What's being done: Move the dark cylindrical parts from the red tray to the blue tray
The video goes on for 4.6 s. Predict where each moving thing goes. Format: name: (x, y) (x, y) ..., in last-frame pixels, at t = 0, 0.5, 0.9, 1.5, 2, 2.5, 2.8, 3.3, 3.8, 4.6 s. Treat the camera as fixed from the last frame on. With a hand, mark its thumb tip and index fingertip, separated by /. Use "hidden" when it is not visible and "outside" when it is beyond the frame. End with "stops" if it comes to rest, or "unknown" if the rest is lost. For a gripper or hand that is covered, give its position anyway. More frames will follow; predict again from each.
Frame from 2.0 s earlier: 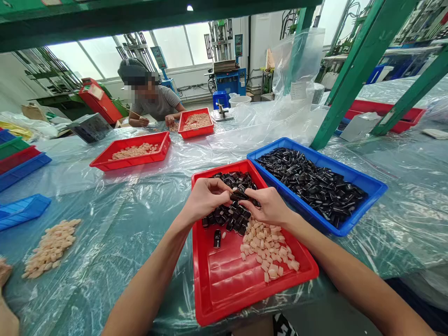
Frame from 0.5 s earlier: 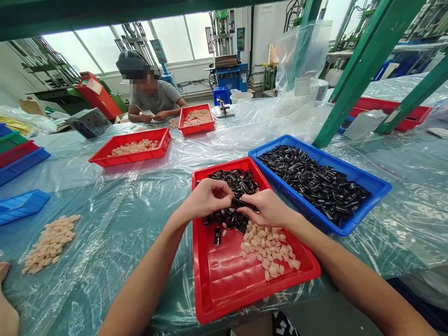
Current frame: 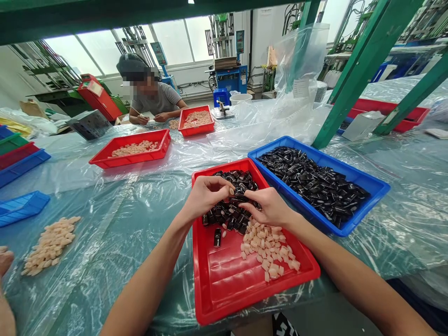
handful of dark cylindrical parts: (243, 199) (250, 196) (251, 198) (256, 206) (253, 210) (245, 184) (249, 189) (258, 183) (247, 190) (250, 186)
left hand: (230, 190)/(235, 193) (241, 192)/(243, 188) (244, 193)/(247, 186) (241, 188)/(242, 194) (257, 200)/(254, 203) (230, 206)/(232, 202) (239, 217)/(235, 206) (235, 227)/(236, 215) (235, 200)/(239, 190) (235, 186)/(237, 183)
right hand: (240, 205)/(249, 208) (239, 202)/(247, 206) (238, 202)/(246, 212) (245, 186)/(247, 207) (245, 188)/(243, 204) (234, 170)/(241, 182) (238, 175)/(245, 186) (243, 173)/(252, 187) (234, 185)/(240, 195) (236, 183)/(239, 193)

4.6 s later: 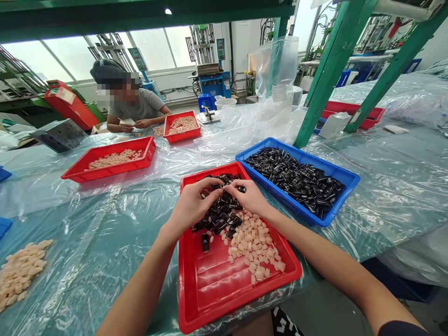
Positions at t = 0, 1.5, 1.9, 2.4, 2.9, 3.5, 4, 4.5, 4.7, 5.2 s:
handful of dark cylindrical parts: (239, 189) (241, 189) (242, 189) (243, 189) (242, 188) (237, 197) (237, 199) (237, 199) (236, 199) (237, 196)
right hand: (225, 187)/(229, 196) (225, 187)/(230, 195) (227, 185)/(229, 195) (227, 185)/(228, 194) (228, 185)/(232, 193) (222, 197)/(221, 199) (219, 206)/(223, 202) (225, 203)/(219, 200) (222, 202)/(216, 198) (225, 197)/(218, 196)

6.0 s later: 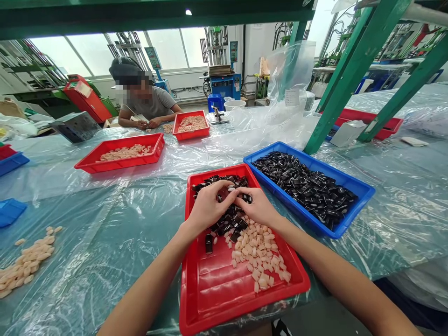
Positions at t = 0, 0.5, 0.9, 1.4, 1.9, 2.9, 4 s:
left hand: (237, 191)/(235, 188) (236, 192)/(237, 185) (235, 193)/(237, 187) (230, 192)/(234, 189) (225, 204)/(228, 207) (224, 207)/(222, 210) (231, 193)/(231, 194)
right hand: (231, 198)/(224, 196) (231, 198)/(227, 198) (231, 199)/(228, 202) (234, 197)/(230, 197) (235, 203)/(237, 205) (236, 204)/(238, 207) (235, 197)/(234, 199)

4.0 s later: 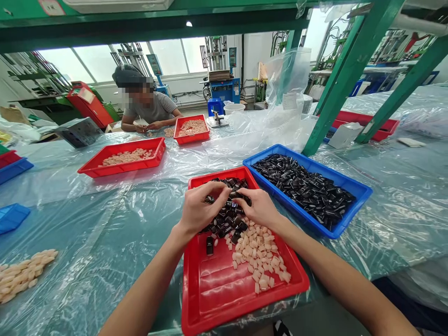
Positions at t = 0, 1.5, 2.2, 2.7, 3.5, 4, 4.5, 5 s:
handful of dark cylindrical parts: (244, 199) (238, 207) (248, 200) (244, 206) (249, 211) (253, 201) (248, 211) (251, 200)
dark cylindrical part: hidden hidden hidden hidden (249, 267) (250, 273) (244, 208) hidden
left hand: (231, 195)/(231, 196) (222, 206)/(230, 206) (224, 190)/(228, 190) (237, 201)/(238, 201) (236, 195)/(235, 200) (243, 266)/(247, 272) (244, 210)/(247, 202) (241, 203)/(243, 197)
right hand: (235, 199)/(234, 201) (233, 208)/(231, 206) (236, 198)/(231, 194) (229, 208)/(227, 211) (236, 196)/(244, 208) (243, 189)/(248, 197) (236, 194)/(236, 203) (247, 178)/(248, 195)

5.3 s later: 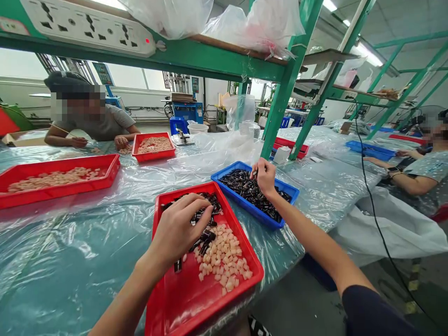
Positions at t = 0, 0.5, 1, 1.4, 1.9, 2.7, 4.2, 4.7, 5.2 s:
left hand: (210, 207)/(211, 210) (174, 199)/(180, 203) (180, 209)/(188, 209) (183, 212)/(188, 218) (188, 215)/(195, 220) (190, 222)/(190, 221) (201, 205)/(196, 215) (201, 201)/(199, 199) unknown
right hand: (253, 159)/(247, 173) (226, 205)/(225, 204) (208, 240)/(212, 234) (206, 237)/(204, 235) (208, 245)/(206, 247) (189, 225)/(189, 227) (203, 199)/(200, 207) (200, 208)/(202, 212) (204, 202)/(199, 198)

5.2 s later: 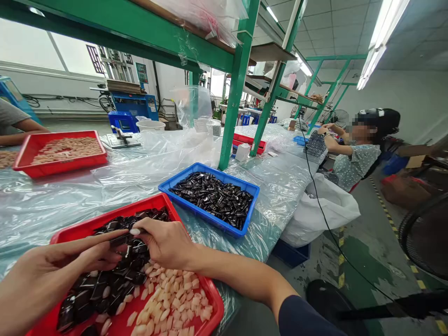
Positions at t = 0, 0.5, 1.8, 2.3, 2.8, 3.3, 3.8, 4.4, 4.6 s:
dark cylindrical part: (126, 239) (129, 236) (127, 246) (132, 249) (131, 253) (158, 211) (199, 198) hidden hidden
right hand: (135, 237)/(127, 233) (140, 233)/(134, 236) (133, 255)/(130, 259) (129, 258)/(132, 250) (136, 257)/(132, 252) (166, 212)/(163, 212) (195, 201)/(198, 192) (176, 207)/(172, 207) (167, 215)/(164, 216)

